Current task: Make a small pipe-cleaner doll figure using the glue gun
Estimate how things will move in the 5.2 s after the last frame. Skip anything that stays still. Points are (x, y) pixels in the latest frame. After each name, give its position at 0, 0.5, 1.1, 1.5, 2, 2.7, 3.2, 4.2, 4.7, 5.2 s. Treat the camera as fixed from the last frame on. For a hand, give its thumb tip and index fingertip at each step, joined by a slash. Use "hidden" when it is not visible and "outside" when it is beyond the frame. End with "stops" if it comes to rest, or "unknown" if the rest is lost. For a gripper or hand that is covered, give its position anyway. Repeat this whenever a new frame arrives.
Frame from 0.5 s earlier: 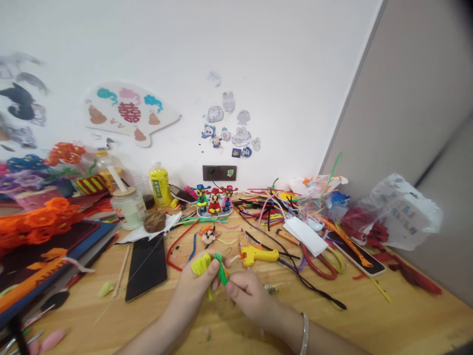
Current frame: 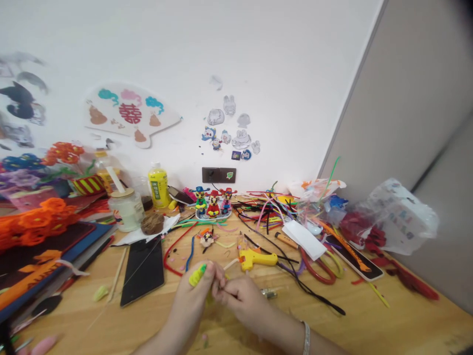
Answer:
yellow and green pipe-cleaner doll body: (198, 276) (187, 260) (193, 264) (194, 261) (195, 259) (194, 260) (195, 259) (182, 259) stops
long green pipe cleaner: hidden hidden hidden hidden (282, 174) (282, 145) (290, 164) (202, 255) stops
light blue pipe cleaner: hidden hidden hidden (276, 175) (285, 188) (304, 154) (300, 184) (223, 253) (223, 261) (208, 255)
thin red pipe cleaner: hidden hidden (256, 192) (263, 169) (279, 168) (269, 180) stops
left hand: (217, 262)/(220, 284) (206, 245)/(196, 271) (212, 248)/(202, 270) (210, 247)/(202, 269) (211, 246)/(201, 274) (210, 246)/(208, 267) (210, 246)/(212, 266) (205, 245)/(210, 255) (207, 245)/(201, 251) (210, 248)/(204, 253)
right hand: (214, 296)/(233, 310) (260, 204)/(258, 207) (266, 205)/(267, 201) (275, 175)/(276, 179) (292, 154)/(290, 155) (320, 128)/(317, 130) (317, 148)/(317, 153) (226, 198)/(228, 205) (211, 245)/(217, 217) (202, 260)/(208, 233)

